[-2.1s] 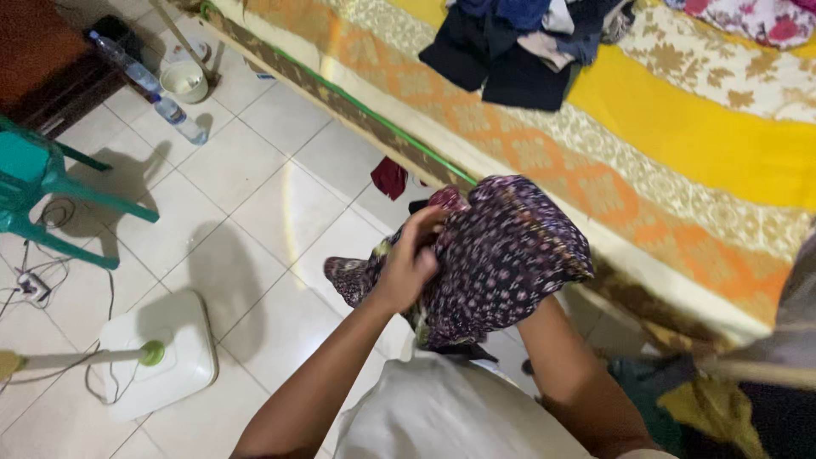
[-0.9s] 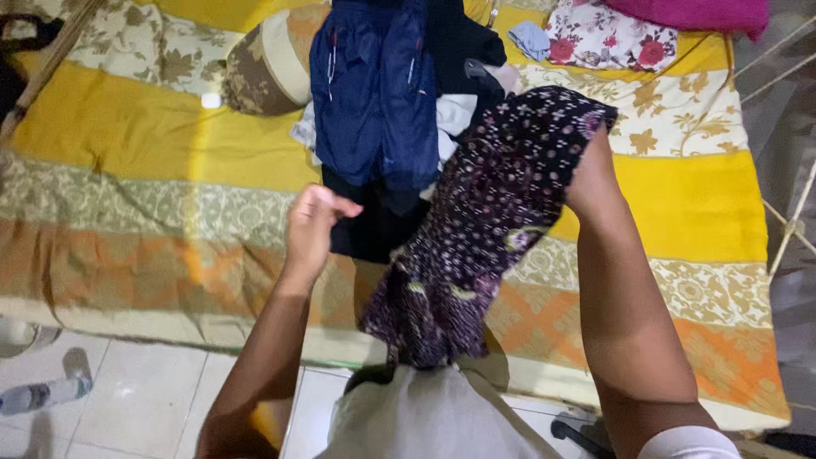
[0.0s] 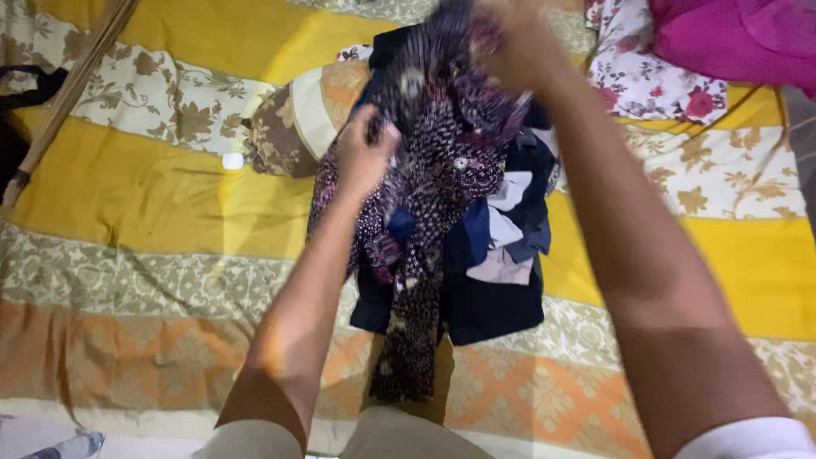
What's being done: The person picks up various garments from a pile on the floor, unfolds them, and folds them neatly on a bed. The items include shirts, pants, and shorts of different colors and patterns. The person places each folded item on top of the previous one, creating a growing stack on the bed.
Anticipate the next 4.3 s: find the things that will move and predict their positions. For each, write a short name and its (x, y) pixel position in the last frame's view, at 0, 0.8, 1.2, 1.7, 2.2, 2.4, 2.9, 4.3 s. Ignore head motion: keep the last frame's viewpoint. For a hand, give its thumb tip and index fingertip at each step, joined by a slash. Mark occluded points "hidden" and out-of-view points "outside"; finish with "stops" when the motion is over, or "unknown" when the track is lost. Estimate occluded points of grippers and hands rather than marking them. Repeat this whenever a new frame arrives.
dark floral patterned garment: (427, 166) (470, 371) stops
left hand: (393, 132)/(374, 109) (425, 238)/(425, 210) (421, 349)/(423, 327) (537, 442)/(531, 421) outside outside outside outside
right hand: (466, 85)/(468, 39) (436, 233)/(443, 199) (462, 375)/(463, 351) outside outside outside outside outside

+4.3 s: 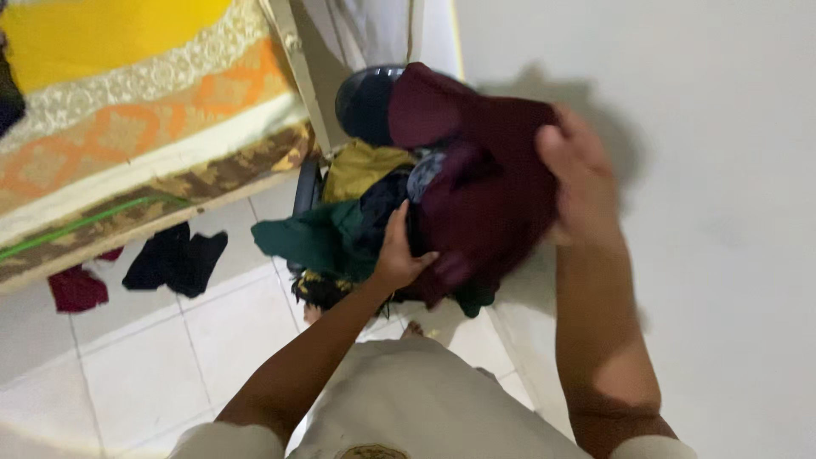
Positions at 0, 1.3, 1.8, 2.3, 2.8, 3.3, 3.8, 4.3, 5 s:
maroon shirt: (485, 179) (157, 419) (115, 330) outside outside outside outside outside outside
left hand: (432, 253)/(405, 207) outside/(30, 374) (48, 400)/(19, 374) outside outside outside outside outside outside
right hand: (544, 134)/(531, 108) (148, 455)/(128, 404) (18, 337)/(6, 332) outside outside outside outside outside outside

